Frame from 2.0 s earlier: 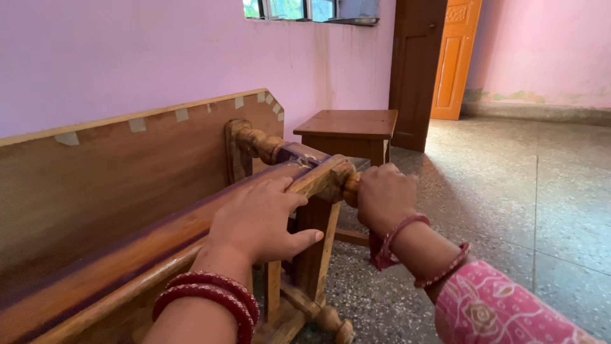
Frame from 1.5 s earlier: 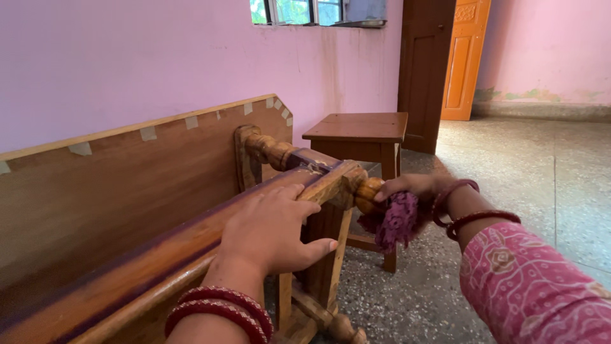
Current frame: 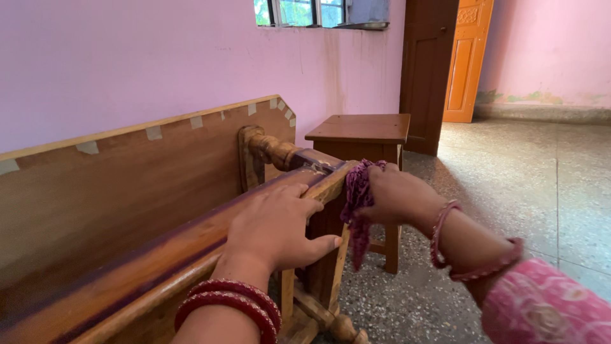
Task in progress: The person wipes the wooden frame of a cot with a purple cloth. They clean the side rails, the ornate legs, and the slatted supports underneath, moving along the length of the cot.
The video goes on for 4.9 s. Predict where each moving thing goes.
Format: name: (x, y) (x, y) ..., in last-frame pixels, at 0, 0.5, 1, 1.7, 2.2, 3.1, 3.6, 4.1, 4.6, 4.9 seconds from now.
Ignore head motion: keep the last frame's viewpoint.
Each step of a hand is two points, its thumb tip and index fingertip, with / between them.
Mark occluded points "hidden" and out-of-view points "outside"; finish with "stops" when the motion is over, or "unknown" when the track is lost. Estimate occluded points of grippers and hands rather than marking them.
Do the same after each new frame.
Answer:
purple patterned cloth: (359, 196) (354, 212) (364, 214) (350, 188) (363, 215) (356, 188) (280, 172) (250, 194) (2, 343) outside
left hand: (334, 243)/(316, 209) (330, 246)/(315, 212) (331, 246)/(316, 210) (331, 246)/(315, 209) (330, 238)/(316, 209) (211, 260)/(207, 222) (7, 330)/(2, 328) outside outside outside
right hand: (356, 219)/(375, 186) (354, 208)/(367, 196) (358, 195)/(364, 205) (367, 188)/(378, 169) (352, 202)/(360, 201) (357, 203)/(376, 171) (288, 181)/(290, 159) (257, 198)/(265, 181) outside/(42, 314) outside

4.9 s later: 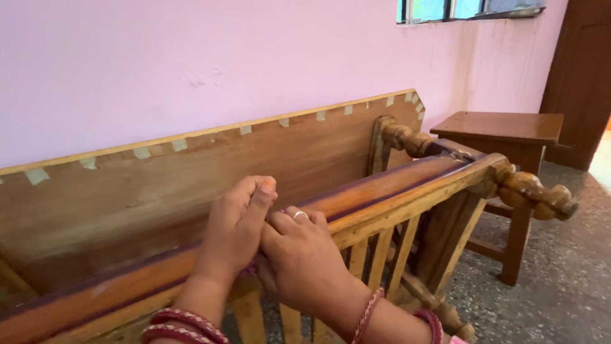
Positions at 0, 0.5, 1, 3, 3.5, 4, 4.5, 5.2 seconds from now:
purple patterned cloth: (252, 266) (379, 187) (434, 161) hidden outside outside outside outside
left hand: (268, 180)/(271, 186) (290, 207)/(282, 199) (287, 208)/(282, 207) outside outside outside outside outside
right hand: (257, 259)/(259, 238) (378, 189)/(382, 190) (436, 164)/(440, 152) unknown

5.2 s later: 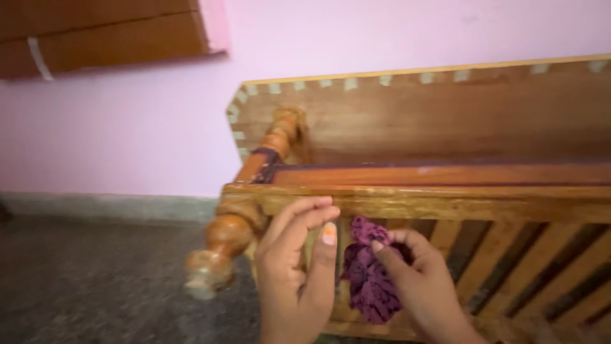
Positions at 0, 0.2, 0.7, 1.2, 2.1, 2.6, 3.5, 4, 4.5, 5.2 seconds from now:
purple patterned cloth: (369, 272) (409, 279) (382, 269) (354, 236) (367, 232) (374, 232) (373, 235) (370, 247) (368, 231) (368, 249)
left hand: (326, 229)/(330, 215) (335, 258)/(342, 247) (374, 278)/(371, 271) (363, 235)/(358, 233) (378, 241)/(366, 216) (389, 252)/(363, 232) (378, 255)/(359, 235) (374, 267)/(361, 248) (370, 255)/(360, 237) (357, 257)/(365, 254)
right hand: (377, 247)/(376, 243) (427, 255)/(423, 250) (398, 279)/(409, 259) (372, 233)/(384, 229) (389, 227)/(399, 222) (390, 250)/(394, 243) (386, 245)/(394, 241) (380, 255)/(390, 252) (384, 240)/(393, 242) (380, 259)/(384, 254)

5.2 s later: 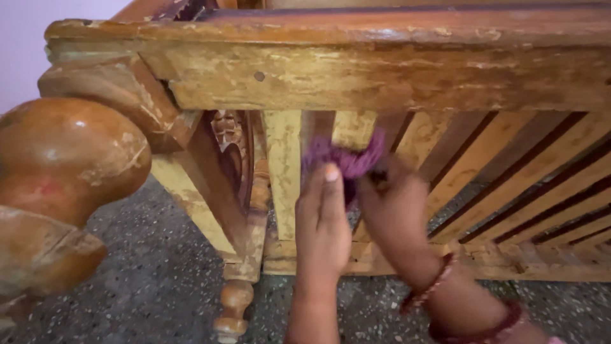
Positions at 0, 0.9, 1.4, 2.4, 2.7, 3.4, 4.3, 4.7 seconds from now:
purple patterned cloth: (344, 161) (339, 187) (334, 203) (307, 186) (257, 129) (271, 143) (280, 146) (289, 190)
left hand: (328, 170)/(339, 169) (328, 194)/(341, 208) (336, 207)/(339, 217) (291, 186)/(299, 188) (244, 143)/(245, 136) (275, 152)/(272, 153) (275, 158)/(277, 158) (287, 195)/(288, 197)
right hand: (360, 175)/(365, 168) (350, 201)/(357, 199) (346, 214)/(352, 218) (314, 203)/(314, 204) (273, 148)/(292, 142) (296, 166)/(308, 173) (292, 159)/(309, 160) (303, 202)/(310, 207)

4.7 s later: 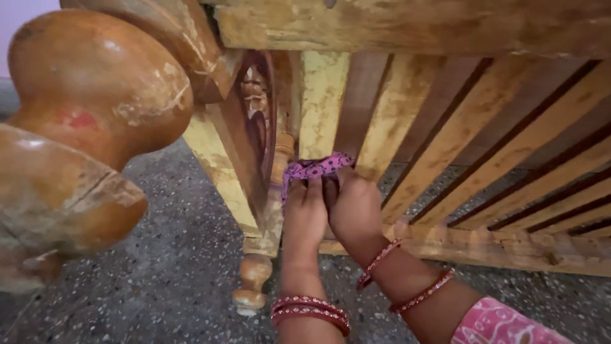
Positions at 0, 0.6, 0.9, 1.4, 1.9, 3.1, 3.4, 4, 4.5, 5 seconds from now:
purple patterned cloth: (315, 169) (309, 199) (270, 204) (266, 198) (263, 193) (263, 198) (248, 150) (241, 156) (260, 196) (215, 127)
left hand: (313, 173)/(312, 177) (309, 202)/(309, 211) (271, 219)/(271, 221) (226, 198)/(218, 186) (238, 202)/(234, 202) (238, 195)/(229, 182) (226, 177)/(220, 171) (195, 167)/(186, 159) (218, 181)/(240, 182) (202, 181)/(189, 151)
right hand: (330, 182)/(336, 188) (319, 213)/(323, 214) (267, 233)/(271, 193) (260, 203)/(262, 188) (253, 228)/(249, 209) (258, 225)/(263, 216) (257, 159)/(251, 139) (232, 170)/(234, 150) (248, 191)/(243, 181) (213, 120)/(201, 86)

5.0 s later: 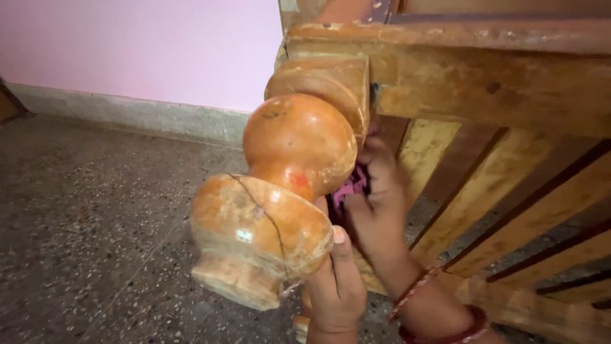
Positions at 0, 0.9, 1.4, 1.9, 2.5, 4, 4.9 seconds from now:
purple patterned cloth: (350, 189) (357, 217) (351, 240) (335, 268) (326, 319) outside hidden
left hand: (340, 232)/(323, 203) (328, 253)/(321, 237) (322, 242)/(320, 224) (303, 246)/(301, 239) (307, 287)/(310, 282) outside outside
right hand: (347, 182)/(346, 159) (340, 250)/(343, 236) (330, 283)/(330, 273) (310, 315)/(307, 286) (324, 315)/(326, 291) outside unknown

